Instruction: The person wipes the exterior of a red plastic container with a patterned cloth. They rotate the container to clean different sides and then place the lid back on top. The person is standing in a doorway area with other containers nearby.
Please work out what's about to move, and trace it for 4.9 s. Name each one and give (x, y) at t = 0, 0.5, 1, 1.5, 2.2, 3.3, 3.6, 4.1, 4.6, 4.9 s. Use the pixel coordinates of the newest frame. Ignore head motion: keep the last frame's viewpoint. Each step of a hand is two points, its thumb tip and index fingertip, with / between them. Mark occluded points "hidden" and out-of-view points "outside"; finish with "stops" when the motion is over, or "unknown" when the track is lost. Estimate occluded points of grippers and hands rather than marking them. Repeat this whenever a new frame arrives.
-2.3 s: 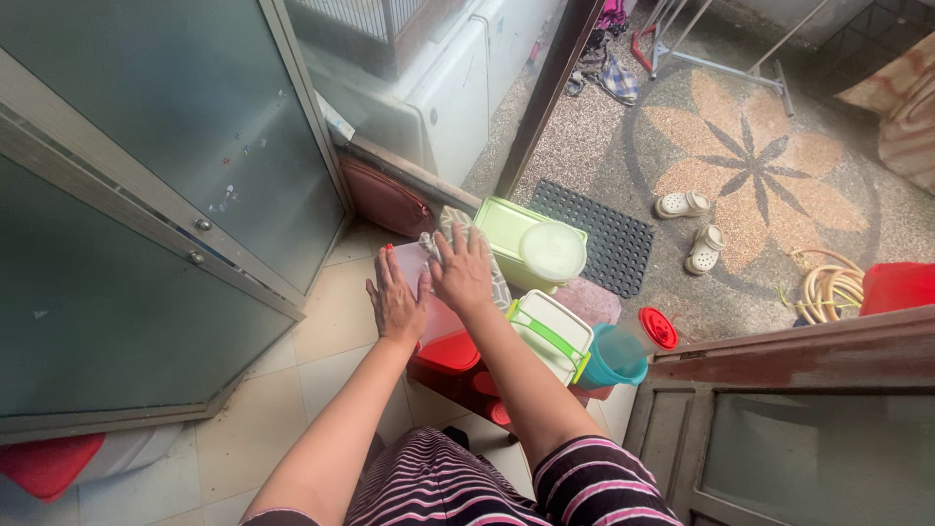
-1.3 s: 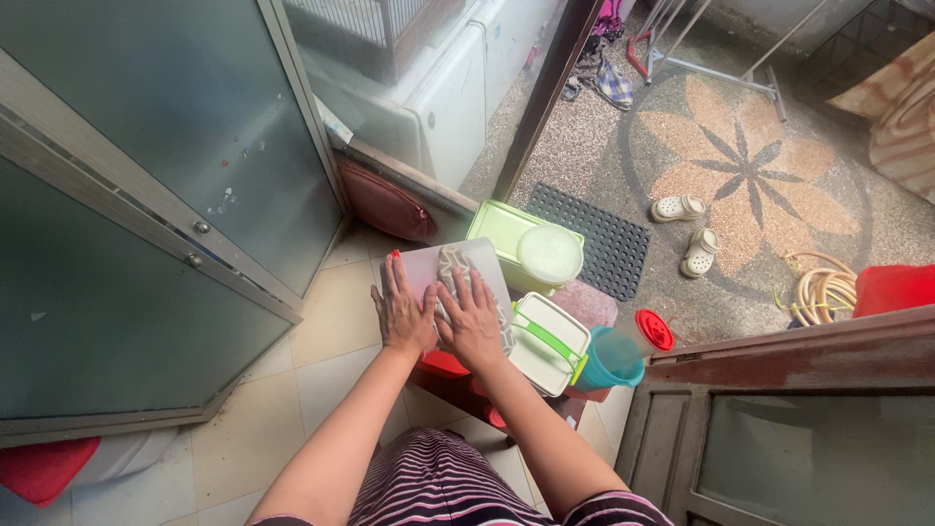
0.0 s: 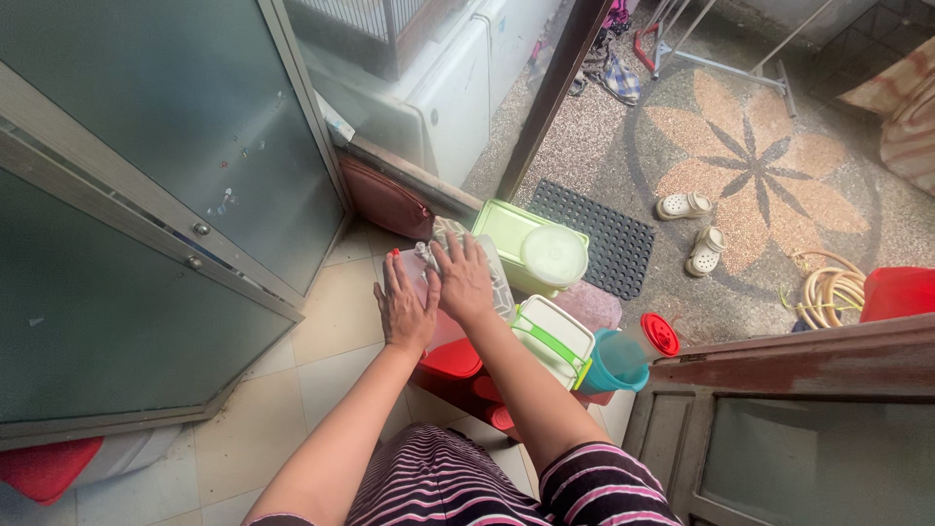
translucent plastic container with red lid: (441, 294) (446, 296) (447, 298) (455, 295) (464, 308) (439, 314) stops
grey and white patterned cloth: (467, 263) (473, 267) (484, 282) (494, 253) (436, 276) (470, 290) (448, 300) (463, 312) (456, 278) (445, 293)
left hand: (436, 282)/(393, 254) (436, 284)/(396, 254) (419, 283)/(395, 252) (413, 292)/(396, 267) (413, 296)/(409, 282) (401, 284)/(394, 261) (399, 280)/(392, 260) (408, 281)/(393, 259) stops
right hand: (428, 271)/(434, 241) (441, 280)/(451, 247) (485, 257)/(499, 240) (488, 253)/(501, 230) (427, 297)/(435, 259) (434, 295)/(447, 259) (409, 322)/(407, 283) (435, 334)/(440, 296) (419, 295)/(427, 256) (408, 313)/(406, 276)

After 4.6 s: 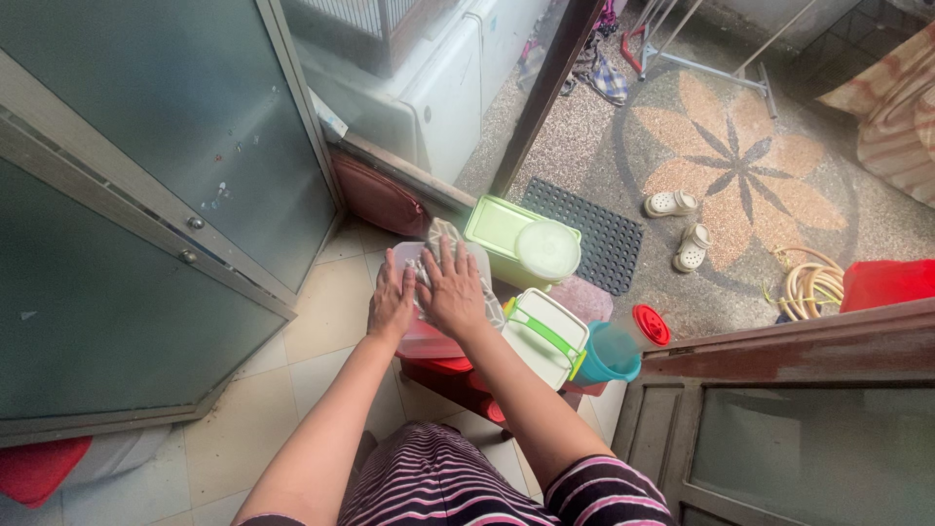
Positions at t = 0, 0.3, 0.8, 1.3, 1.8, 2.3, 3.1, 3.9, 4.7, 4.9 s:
grey and white patterned cloth: (454, 269) (442, 284) (465, 300) (471, 272) (444, 278) (459, 301) (464, 264) (464, 303) (489, 282) (538, 287)
right hand: (418, 286)/(425, 248) (407, 304)/(405, 267) (436, 318)/(437, 286) (440, 280)/(449, 247) (407, 300)/(401, 267) (424, 323)/(418, 289) (421, 276)/(425, 246) (420, 318)/(417, 284) (467, 298)/(474, 272) (504, 300)/(518, 273)

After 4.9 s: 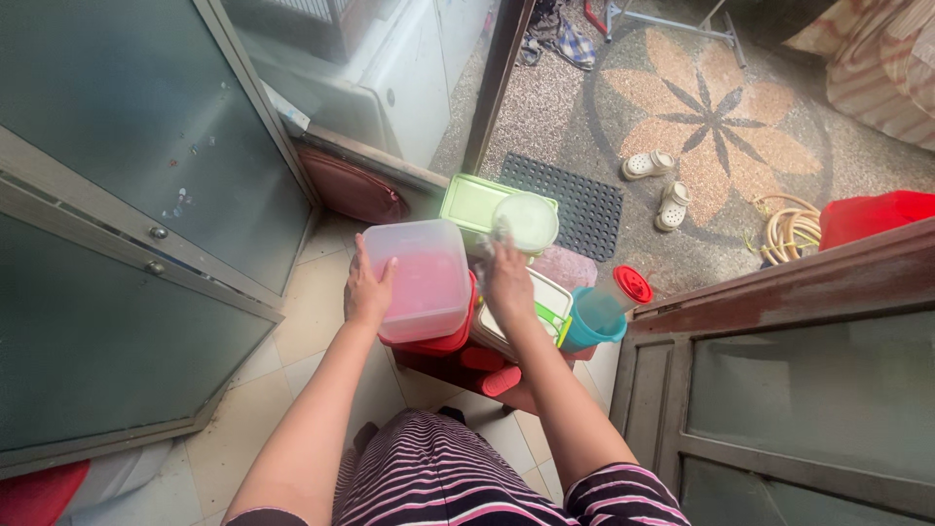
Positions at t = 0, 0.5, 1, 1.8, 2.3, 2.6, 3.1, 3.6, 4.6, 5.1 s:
translucent plastic container with red lid: (416, 281) (416, 281) (415, 283) (420, 230) (416, 237) (428, 240) (427, 237) (430, 237) (417, 256) (415, 267)
grey and white patterned cloth: (503, 248) (529, 298) (538, 306) stops
left hand: (395, 260)/(354, 234) (395, 263)/(339, 239) (393, 267)/(369, 259) (368, 245)/(359, 234) (359, 250)/(354, 229) (356, 268)/(364, 242) (380, 271)/(374, 268) (381, 278)/(376, 267) (429, 249)/(419, 227) (434, 258)/(415, 243)
right hand: (481, 271)/(493, 243) (504, 292)/(531, 270) (456, 245)/(456, 248) (478, 248)/(480, 219) (490, 246)/(481, 214) (512, 226)/(493, 221) (484, 265)/(485, 248) (486, 250)/(496, 249) (451, 247)/(466, 235) (466, 218)/(462, 238)

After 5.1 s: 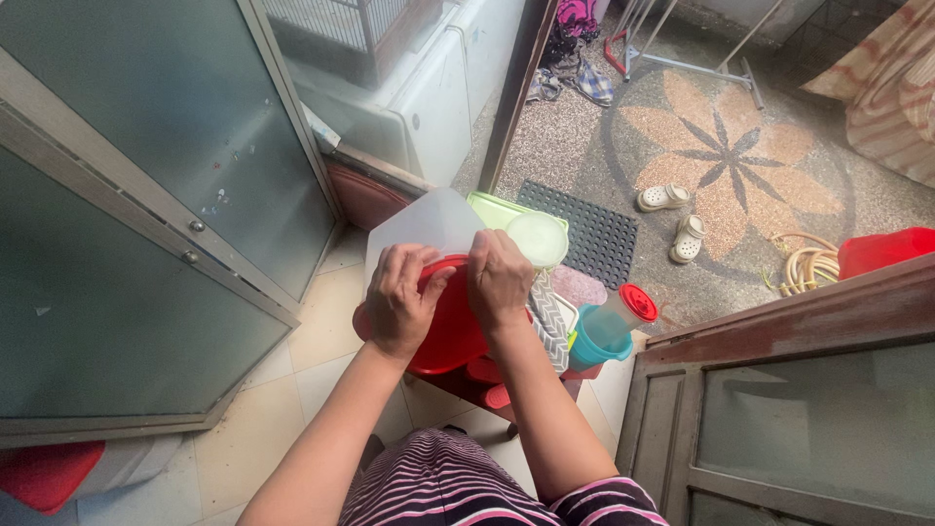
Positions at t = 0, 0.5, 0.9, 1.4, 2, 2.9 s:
translucent plastic container with red lid: (434, 275) (422, 268) (425, 274) (420, 276) (409, 267) (413, 278)
left hand: (453, 266)/(435, 253) (456, 257)/(437, 249) (447, 257)/(432, 246) (445, 258)/(433, 245) (431, 245)/(418, 240) (413, 241)/(361, 190)
right hand: (483, 232)/(479, 251) (490, 223)/(484, 245) (476, 218)/(479, 240) (478, 205)/(470, 226) (468, 190)/(461, 214) (466, 221)/(462, 217)

